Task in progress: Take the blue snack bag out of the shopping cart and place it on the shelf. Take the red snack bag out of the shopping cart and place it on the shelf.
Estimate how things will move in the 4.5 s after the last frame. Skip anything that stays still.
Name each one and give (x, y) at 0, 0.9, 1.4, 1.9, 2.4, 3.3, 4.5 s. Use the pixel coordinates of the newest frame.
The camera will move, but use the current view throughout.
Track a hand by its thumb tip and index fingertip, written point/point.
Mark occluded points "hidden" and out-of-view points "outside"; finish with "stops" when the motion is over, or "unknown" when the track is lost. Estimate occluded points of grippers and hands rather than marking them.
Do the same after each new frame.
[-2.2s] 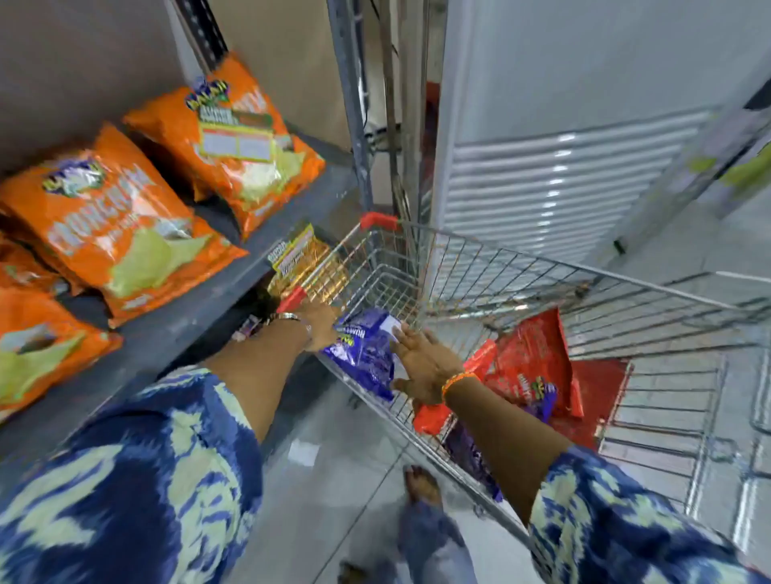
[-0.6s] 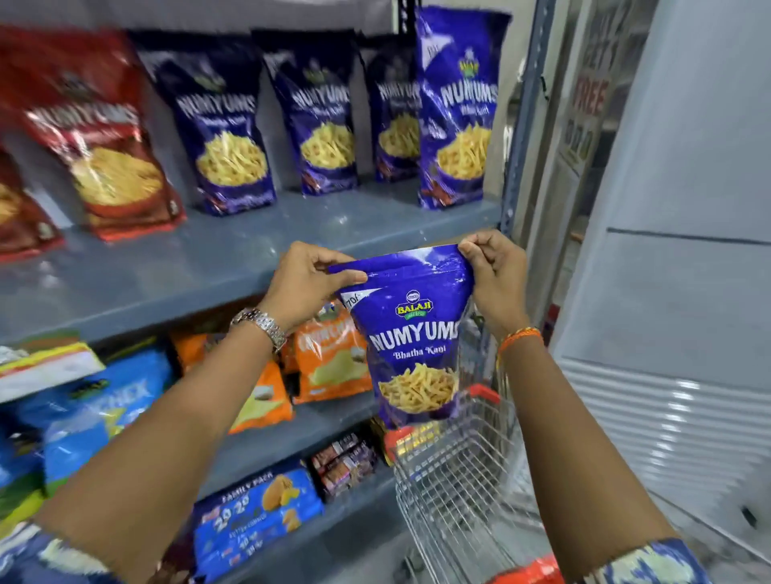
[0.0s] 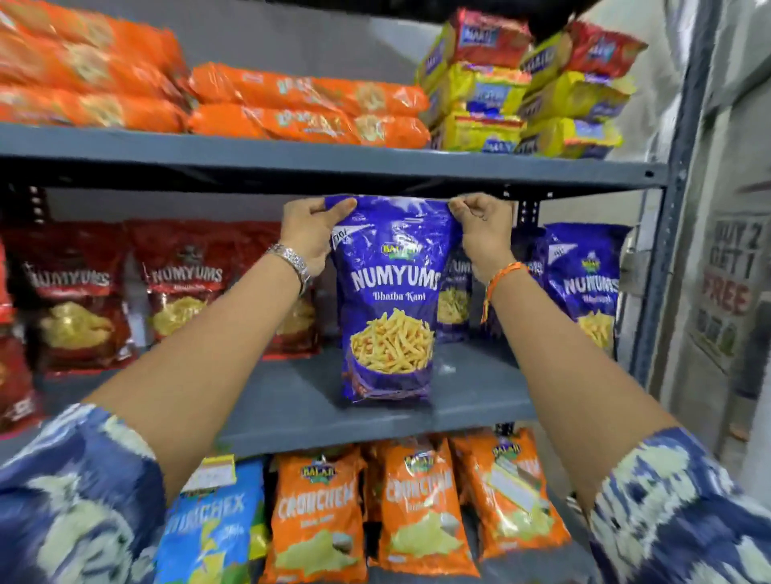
red Numyums snack bag: outside outside outside outside outside (532, 532) (262, 306)
left hand: (354, 212)/(354, 212) (335, 233)/(316, 231) (515, 426)/(509, 395) outside outside (477, 450)/(467, 440) (222, 234)/(208, 227)
right hand: (451, 209)/(450, 210) (453, 237)/(455, 228) (650, 408)/(651, 391) outside outside (579, 438)/(564, 433) (311, 236)/(326, 229)

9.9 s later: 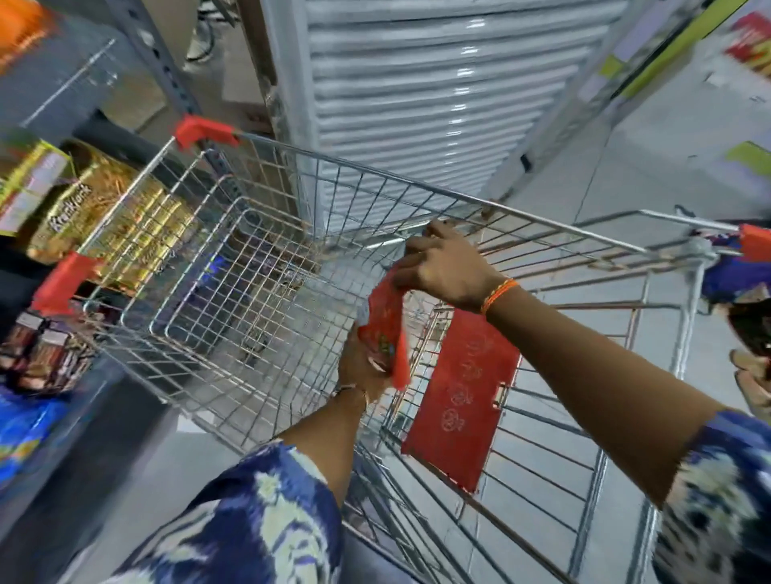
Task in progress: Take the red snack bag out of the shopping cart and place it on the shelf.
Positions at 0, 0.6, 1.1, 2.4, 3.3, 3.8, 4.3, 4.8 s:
red Numyums snack bag: (387, 328) (122, 175) hidden hidden hidden hidden hidden hidden
left hand: (411, 369)/(384, 337) (283, 290)/(222, 246) unknown
right hand: (401, 285)/(408, 283) outside unknown

